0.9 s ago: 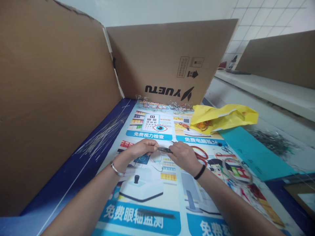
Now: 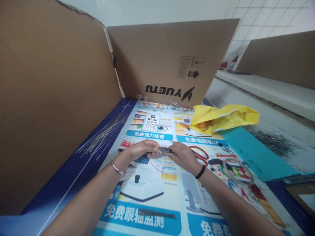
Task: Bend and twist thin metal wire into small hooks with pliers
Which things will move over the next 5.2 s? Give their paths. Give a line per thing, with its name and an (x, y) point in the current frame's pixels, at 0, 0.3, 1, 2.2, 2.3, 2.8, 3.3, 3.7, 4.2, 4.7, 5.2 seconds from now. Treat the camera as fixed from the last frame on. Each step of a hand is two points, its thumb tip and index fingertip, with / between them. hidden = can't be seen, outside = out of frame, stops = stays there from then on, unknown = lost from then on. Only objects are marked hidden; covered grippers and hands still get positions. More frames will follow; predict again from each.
small dark pliers: (166, 150) (166, 151) (167, 151) (167, 149) (171, 145) (168, 149) (170, 148) (173, 144) stops
thin metal wire: (159, 153) (159, 153) (160, 152) (159, 148) (158, 143) (161, 151) (162, 152) (163, 152) (164, 150) (164, 151) (165, 152)
left hand: (159, 150)/(157, 153) (158, 153)/(156, 155) (158, 150)/(156, 152) (158, 148)/(156, 150) (157, 142)/(155, 143) (161, 141)/(159, 143) (161, 144)/(160, 145) (163, 145)/(160, 149) (164, 147)/(161, 151) (164, 144)/(163, 148) (166, 148)/(164, 153)

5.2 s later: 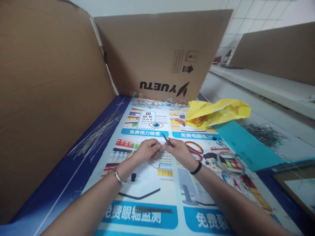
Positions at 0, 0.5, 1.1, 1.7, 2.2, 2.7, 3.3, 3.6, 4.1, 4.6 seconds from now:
small dark pliers: (167, 140) (168, 140) (169, 140) (170, 140) (167, 141) (164, 143) (164, 144) (164, 144) (165, 143) (164, 149)
thin metal wire: (160, 149) (162, 151) (163, 151) (162, 152) (160, 149) (156, 143) (156, 144) (156, 144) (156, 142) (155, 149)
left hand: (162, 145)/(160, 150) (163, 149)/(159, 151) (165, 148)/(161, 153) (163, 149)/(161, 154) (158, 143)/(159, 146) (157, 142)/(156, 145) (156, 143)/(155, 146) (156, 142)/(155, 146) (154, 143)/(156, 145) (156, 150)/(155, 152)

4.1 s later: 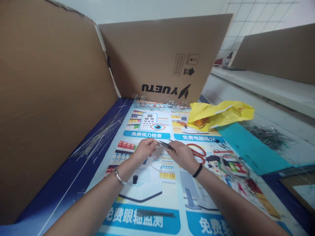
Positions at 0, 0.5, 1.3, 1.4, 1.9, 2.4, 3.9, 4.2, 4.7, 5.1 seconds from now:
small dark pliers: (167, 146) (166, 151) (167, 146) (166, 146) (170, 141) (174, 140) (151, 159) (151, 156) (146, 159) (156, 152)
thin metal wire: (157, 144) (157, 151) (159, 144) (158, 144) (162, 153) (165, 154) (127, 135) (133, 136) (137, 137) (143, 137)
left hand: (156, 145)/(158, 147) (158, 152)/(157, 154) (159, 141)/(159, 147) (158, 139)/(159, 147) (163, 148)/(162, 155) (165, 152)/(163, 158) (123, 120)/(124, 127) (129, 123)/(131, 128) (134, 126)/(136, 130) (139, 127)/(141, 133)
right hand: (167, 149)/(169, 150) (166, 154)/(166, 153) (164, 151)/(169, 155) (164, 151)/(169, 156) (167, 146)/(165, 147) (167, 146)/(169, 148) (151, 163)/(156, 160) (152, 159)/(157, 157) (153, 160)/(153, 161) (161, 154)/(164, 155)

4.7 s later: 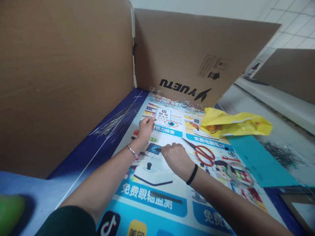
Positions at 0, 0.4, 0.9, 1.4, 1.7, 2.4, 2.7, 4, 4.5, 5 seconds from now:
small dark pliers: (160, 150) (171, 146) (178, 141) (183, 140) (184, 137) (187, 136) (190, 135) (178, 141) (178, 143) (178, 144)
thin metal wire: (156, 129) (161, 130) (172, 140) (174, 133) (178, 142) (174, 137) (178, 139) (172, 139) stops
left hand: (155, 118)/(155, 123) (160, 121)/(160, 126) (175, 138)/(171, 142) (174, 129)/(173, 134) (179, 137)/(175, 142) (169, 138)/(169, 135) (171, 144)/(174, 136) (173, 129)/(170, 133) (174, 132)/(171, 135) (174, 132)/(171, 136)
right hand: (168, 152)/(166, 154) (175, 149)/(177, 151) (186, 144)/(185, 145) (181, 142)/(184, 147) (182, 140)/(183, 145) (184, 139)/(185, 144) (187, 137)/(188, 143) (184, 143)/(182, 139) (184, 143)/(181, 140) (184, 144)/(181, 142)

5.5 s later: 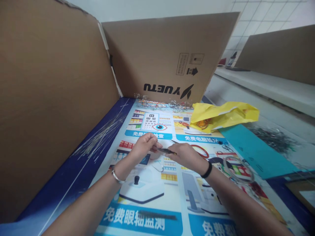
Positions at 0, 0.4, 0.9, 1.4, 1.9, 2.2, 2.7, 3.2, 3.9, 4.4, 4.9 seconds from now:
right hand: (168, 154)/(171, 155) (168, 156)/(175, 160) (169, 150)/(172, 151) (172, 148)/(172, 150) (172, 150)/(173, 152) (170, 151)/(173, 153) (169, 147)/(171, 147) (168, 149)/(167, 149) stops

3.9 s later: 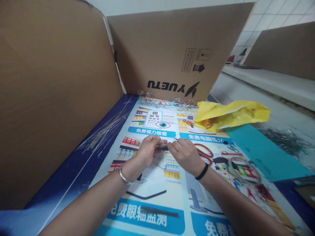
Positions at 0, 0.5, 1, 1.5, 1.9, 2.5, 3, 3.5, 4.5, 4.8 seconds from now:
small dark pliers: (164, 148) (165, 149) (165, 148) (165, 148) (165, 148) (165, 149) (169, 151) (171, 143) stops
left hand: (162, 137)/(160, 140) (162, 137)/(160, 141) (162, 136)/(160, 140) (162, 136)/(161, 140) (162, 138)/(161, 141) (163, 136)/(161, 141) (166, 143)/(168, 146) (161, 136)/(160, 139) (164, 138)/(162, 142) (164, 140)/(163, 143)
right hand: (172, 147)/(171, 148) (172, 148)/(170, 148) (173, 147)/(172, 148) (171, 147)/(170, 148) (171, 147)/(171, 149) (173, 148)/(172, 150) (171, 155)/(174, 158) (171, 146)/(174, 149) (167, 148)/(174, 154) (167, 147)/(173, 153)

